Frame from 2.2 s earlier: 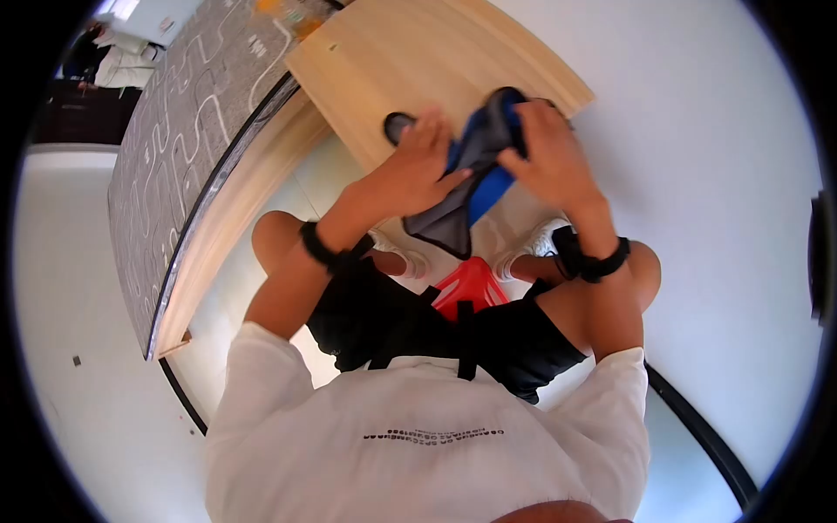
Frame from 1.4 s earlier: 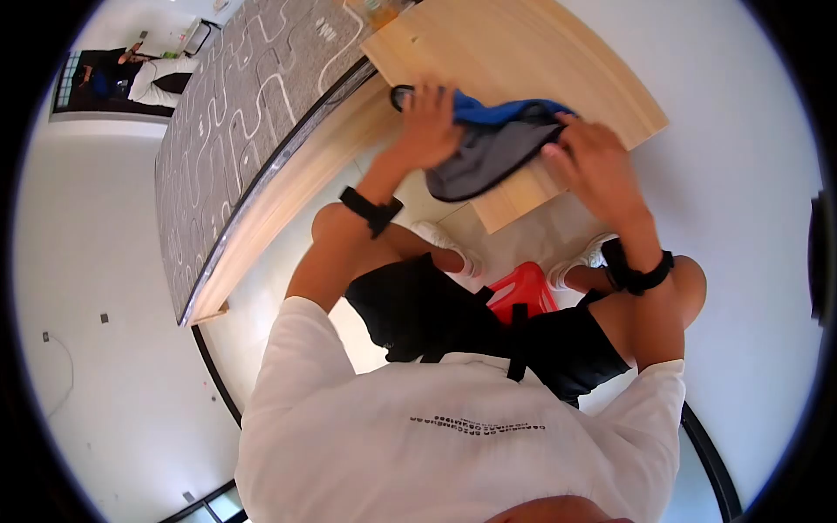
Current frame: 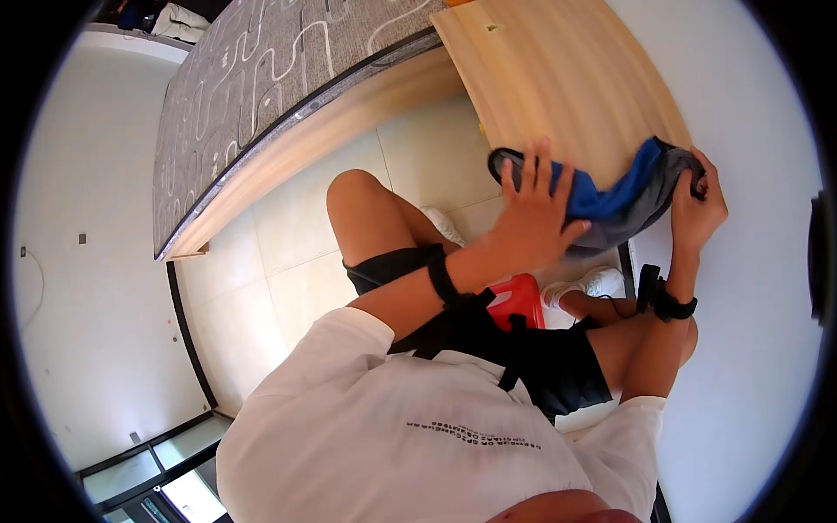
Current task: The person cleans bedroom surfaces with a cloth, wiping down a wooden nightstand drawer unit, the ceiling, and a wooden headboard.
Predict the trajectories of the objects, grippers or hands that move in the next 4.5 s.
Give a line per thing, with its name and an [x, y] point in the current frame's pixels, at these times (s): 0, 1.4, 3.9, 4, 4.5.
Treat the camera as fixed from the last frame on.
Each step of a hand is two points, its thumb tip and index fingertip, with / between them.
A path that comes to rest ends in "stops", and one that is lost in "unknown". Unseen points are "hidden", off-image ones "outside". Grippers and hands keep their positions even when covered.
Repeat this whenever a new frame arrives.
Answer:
grey and blue cleaning cloth: [615, 199] [597, 166] hidden [561, 174] [554, 142]
orange drink bottle with white cap: outside outside hidden [506, 44] [515, 51]
left hand: [579, 210]/[558, 148] [398, 37]/[403, 15] unknown
right hand: [687, 171]/[694, 145] [610, 174]/[642, 143] unknown

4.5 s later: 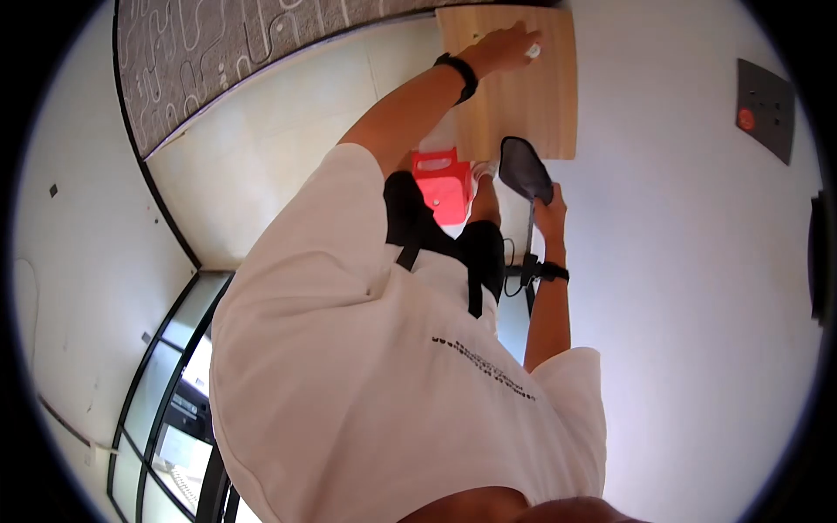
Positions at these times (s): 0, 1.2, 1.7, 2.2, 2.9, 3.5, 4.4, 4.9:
grey and blue cleaning cloth: [526, 170] hidden hidden hidden [228, 281] [83, 215] hidden hidden

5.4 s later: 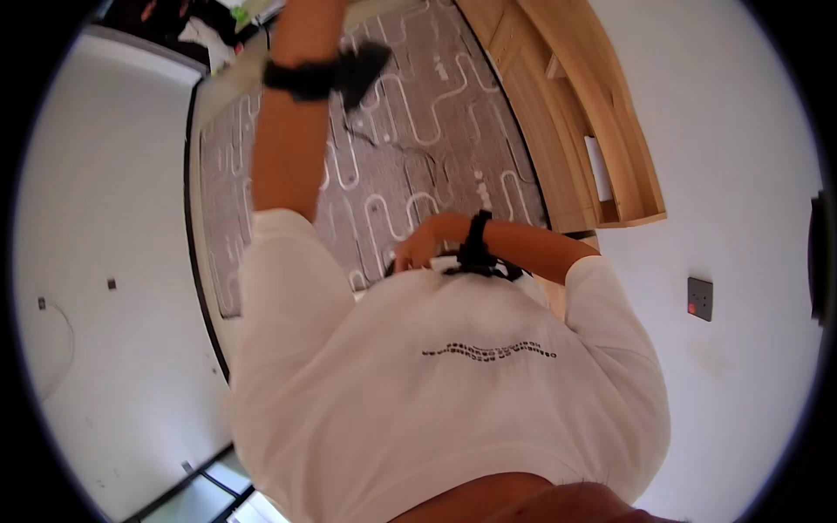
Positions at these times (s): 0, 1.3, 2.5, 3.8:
grey and blue cleaning cloth: hidden [624, 186] [601, 144] [572, 94]

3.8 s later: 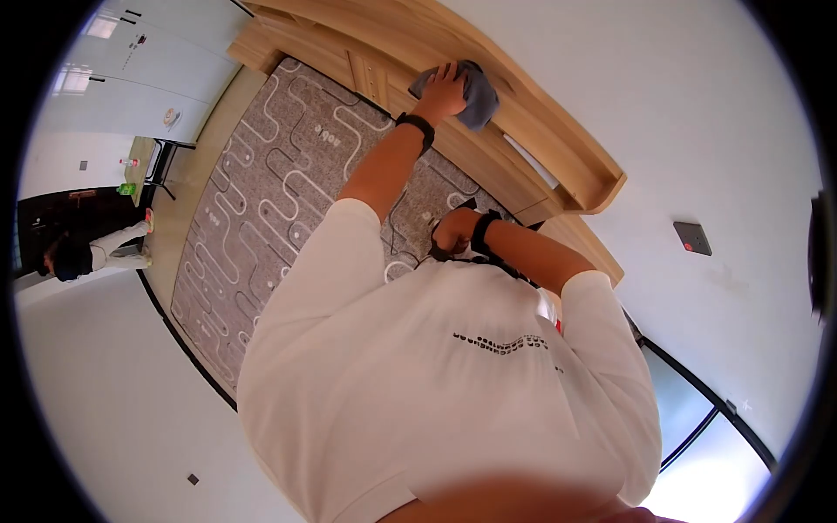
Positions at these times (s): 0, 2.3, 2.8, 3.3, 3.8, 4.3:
grey and blue cleaning cloth: [464, 94] hidden hidden hidden [447, 190] [405, 271]

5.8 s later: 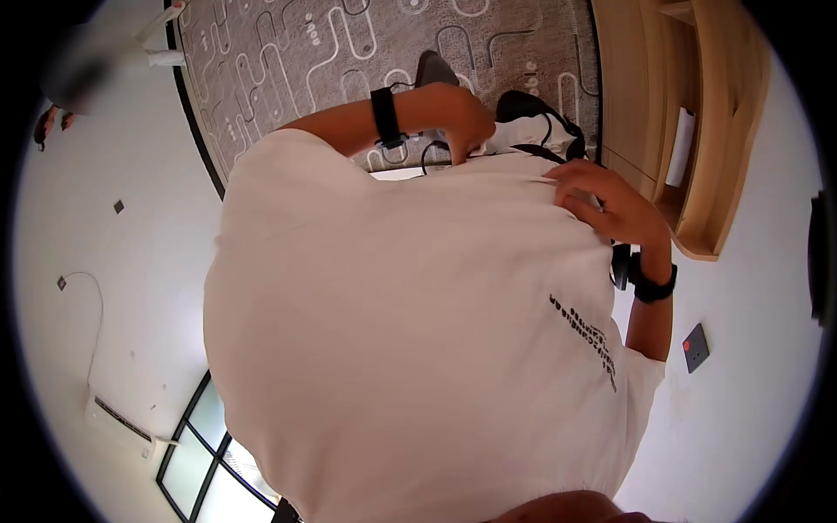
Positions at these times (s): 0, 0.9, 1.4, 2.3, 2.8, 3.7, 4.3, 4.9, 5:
grey and blue cleaning cloth: [435, 76] [491, 109] [483, 126] [496, 93] [513, 59] [735, 259] [720, 178] [694, 222] [700, 227]
left hand: [459, 163]/[451, 131] [544, 140]/[508, 113] [528, 138]/[486, 118] [550, 124]/[519, 109] [547, 73]/[554, 70] [734, 266]/[743, 270] [704, 173]/[725, 167] [692, 197]/[705, 193] [702, 211]/[713, 205]
right hand: [571, 199]/[563, 193] [571, 148]/[568, 137] [565, 135]/[555, 124] [569, 91]/[555, 80] [578, 78]/[570, 72] [725, 260]/[756, 280] [707, 171]/[726, 176] [691, 238]/[718, 222] [699, 242]/[718, 236]

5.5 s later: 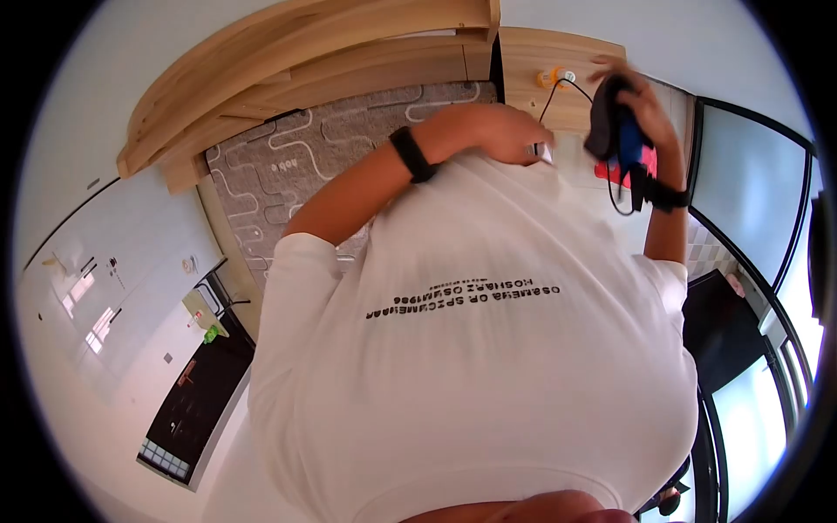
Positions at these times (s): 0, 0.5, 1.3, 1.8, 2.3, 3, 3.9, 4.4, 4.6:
grey and blue cleaning cloth: [615, 128] [603, 175] [579, 246] [566, 225] [633, 212] [594, 224] [619, 215] [647, 213] [721, 194]
left hand: [534, 160]/[538, 147] [553, 160]/[560, 155] [561, 217]/[553, 201] [564, 206]/[562, 208] [559, 220]/[552, 195] [542, 151]/[511, 136] [568, 81]/[568, 77] [563, 117]/[549, 103] [552, 110]/[573, 111]
right hand: [613, 108]/[584, 79] [578, 135]/[577, 123] [559, 215]/[557, 207] [557, 224]/[559, 213] [608, 175]/[613, 174] [577, 200]/[585, 189] [594, 197]/[600, 191] [653, 185]/[657, 176] [739, 157]/[739, 154]

